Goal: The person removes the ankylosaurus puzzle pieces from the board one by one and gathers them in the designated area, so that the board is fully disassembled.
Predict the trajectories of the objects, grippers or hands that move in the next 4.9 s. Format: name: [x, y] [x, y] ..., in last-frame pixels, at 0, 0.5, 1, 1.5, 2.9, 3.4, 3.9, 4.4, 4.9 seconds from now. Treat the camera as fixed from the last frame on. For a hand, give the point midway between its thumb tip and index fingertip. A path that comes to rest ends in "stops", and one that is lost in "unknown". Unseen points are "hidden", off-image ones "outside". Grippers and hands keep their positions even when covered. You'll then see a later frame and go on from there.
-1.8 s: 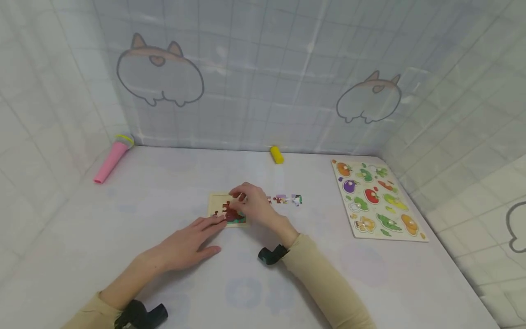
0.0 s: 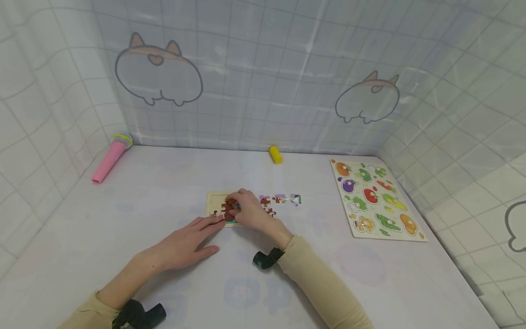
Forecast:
brown cross-shaped puzzle piece: [228, 208] [228, 208] [228, 207] [228, 206] [280, 203] [284, 212] stops
right hand: [220, 208] [220, 208] [220, 207] [219, 206] [272, 198] [278, 208] [276, 208] stops

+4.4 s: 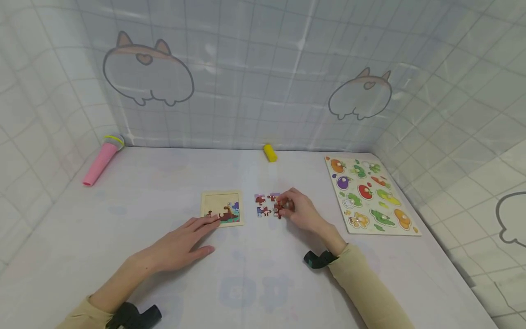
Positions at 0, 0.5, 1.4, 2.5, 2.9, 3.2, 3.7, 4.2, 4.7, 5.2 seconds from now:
right hand: [272, 208] [271, 210] [274, 211] [262, 205] [226, 198] [218, 203] [215, 211] stops

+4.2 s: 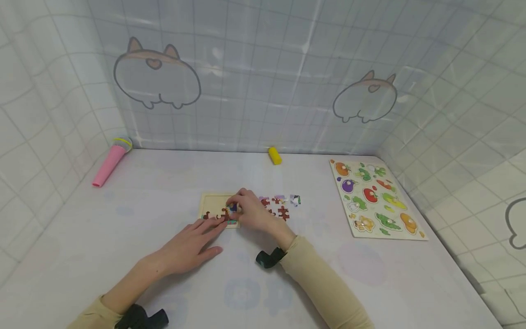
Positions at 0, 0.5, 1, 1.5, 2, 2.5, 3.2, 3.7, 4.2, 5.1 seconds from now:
purple and blue puzzle piece: [232, 209] [232, 209] [232, 209] [232, 209] [232, 208] [236, 203] [298, 202] [301, 211] stops
right hand: [220, 212] [221, 213] [220, 211] [220, 212] [219, 212] [227, 203] [291, 203] [295, 210] stops

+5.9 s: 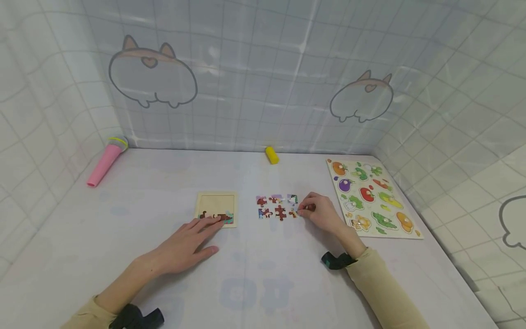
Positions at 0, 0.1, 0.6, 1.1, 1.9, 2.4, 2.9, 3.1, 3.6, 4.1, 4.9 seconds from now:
green and brown corner puzzle piece: [203, 216] [203, 216] [203, 216] [203, 216] [203, 216] [203, 216] [202, 218] [202, 218] [202, 218] [210, 217] [226, 219]
left hand: [213, 238] [213, 238] [212, 237] [211, 238] [193, 222] stops
right hand: [291, 213] [292, 213] [292, 212] [271, 202] [212, 218] [197, 216] [196, 217] [195, 217] [194, 216] [201, 211] [217, 215]

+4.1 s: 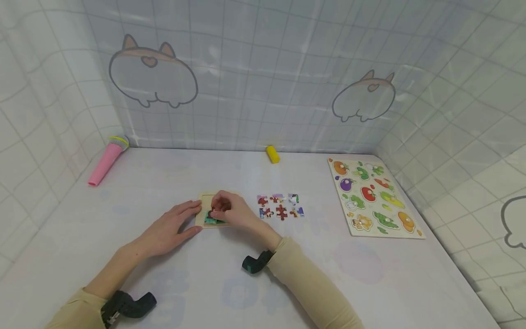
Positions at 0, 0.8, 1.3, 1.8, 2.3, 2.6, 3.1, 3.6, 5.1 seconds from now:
green and brown corner puzzle piece: [211, 218] [227, 220] [271, 222] [269, 229] [267, 229] stops
right hand: [202, 212] [218, 215] [262, 217] [261, 225] [259, 225] [259, 225] [261, 228] [259, 233] [258, 228]

